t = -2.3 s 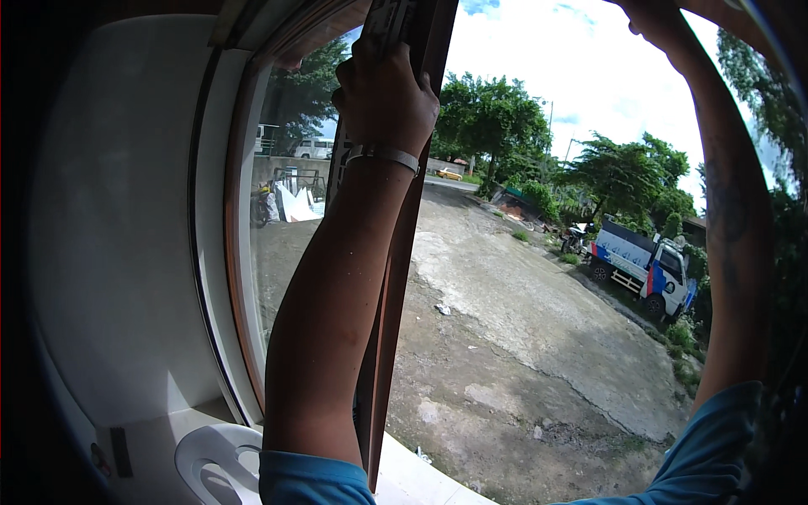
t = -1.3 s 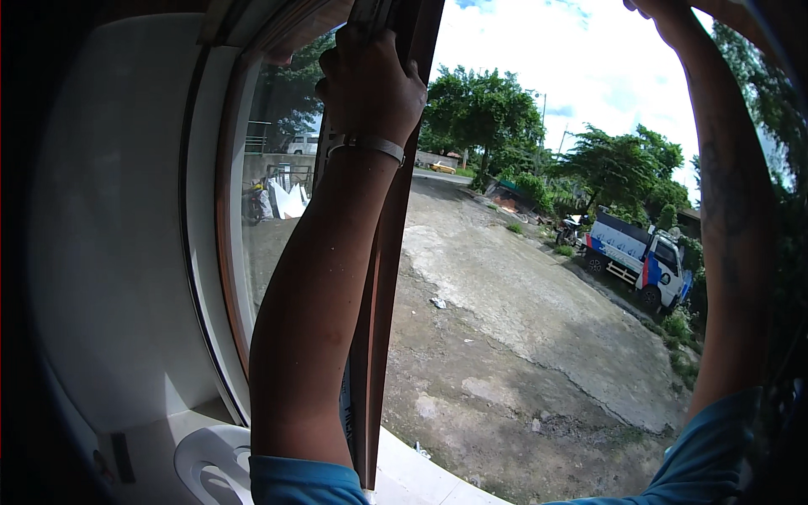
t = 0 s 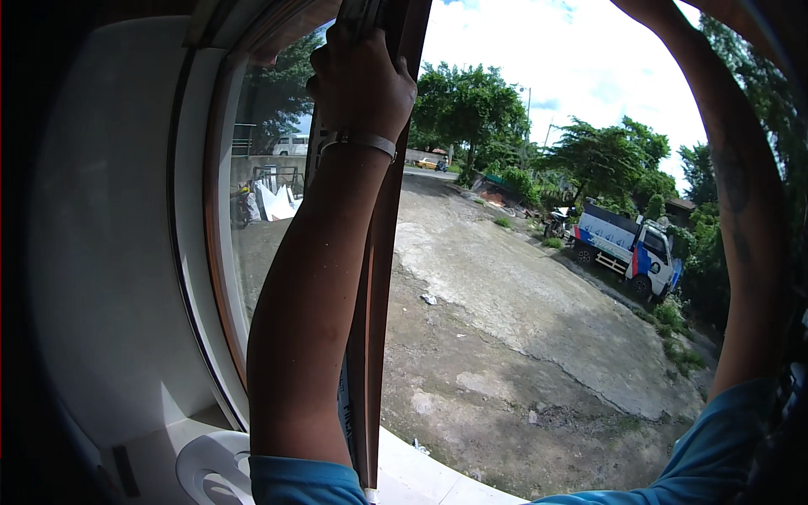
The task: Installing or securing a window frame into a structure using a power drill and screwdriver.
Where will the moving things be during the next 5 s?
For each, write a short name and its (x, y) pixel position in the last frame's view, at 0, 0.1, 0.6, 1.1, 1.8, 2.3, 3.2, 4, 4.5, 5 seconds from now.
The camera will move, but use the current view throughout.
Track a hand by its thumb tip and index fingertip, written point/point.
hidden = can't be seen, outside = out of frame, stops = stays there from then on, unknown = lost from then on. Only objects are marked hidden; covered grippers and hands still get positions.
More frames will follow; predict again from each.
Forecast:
screwdriver with dark handle: hidden hidden hidden hidden (539, 34) (537, 82) (493, 35) (485, 38) (493, 35) (484, 39)
brown window sash frame: (383, 246) (372, 255) (370, 254) (375, 250) (370, 253) (379, 248) (368, 263) (371, 266) stops
right hand: outside outside outside outside (510, 3)/outside (526, 68)/(524, 58) (497, 44)/(501, 29) (487, 48)/(487, 33) (493, 42)/(495, 28) (487, 44)/(485, 37)

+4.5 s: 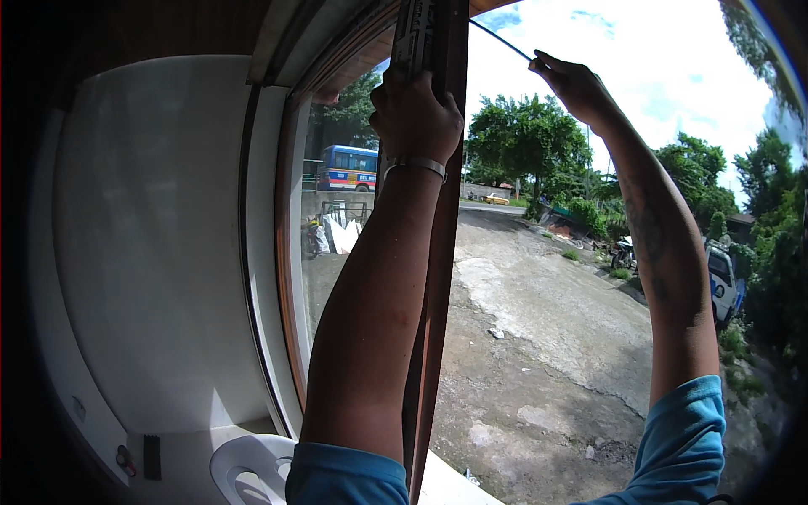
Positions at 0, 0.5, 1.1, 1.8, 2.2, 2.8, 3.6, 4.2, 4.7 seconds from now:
screwdriver with dark handle: (533, 61) (526, 65) (534, 56) (544, 27) outside hidden hidden hidden hidden
brown window sash frame: (438, 278) (440, 277) (440, 275) (441, 276) (431, 281) (434, 269) (442, 265) (437, 265) (446, 263)
right hand: (533, 66)/(534, 54) (529, 69)/(527, 63) (531, 60)/(531, 61) (547, 28)/(554, 40) outside outside outside outside outside

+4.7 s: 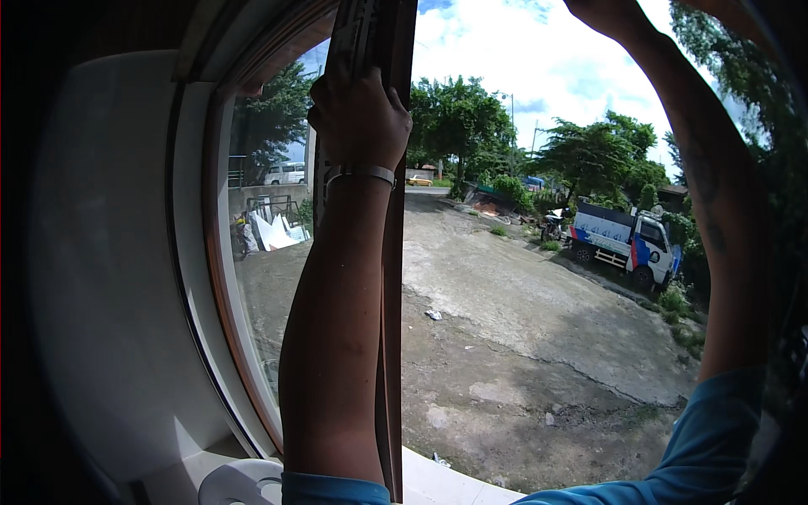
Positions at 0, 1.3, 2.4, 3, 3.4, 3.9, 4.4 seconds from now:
screwdriver with dark handle: hidden hidden (558, 4) (576, 12) outside outside outside
brown window sash frame: (393, 268) (390, 279) (405, 289) (423, 292) (441, 295) (459, 285) (465, 285)
left hand: (386, 89)/(370, 71) (385, 93)/(368, 72) (420, 92)/(369, 116) (437, 92)/(386, 120) (463, 91)/(409, 113) (473, 90)/(419, 112) (473, 94)/(415, 112)
right hand: outside outside (597, 10)/(585, 8) (605, 13)/(599, 26) outside outside outside

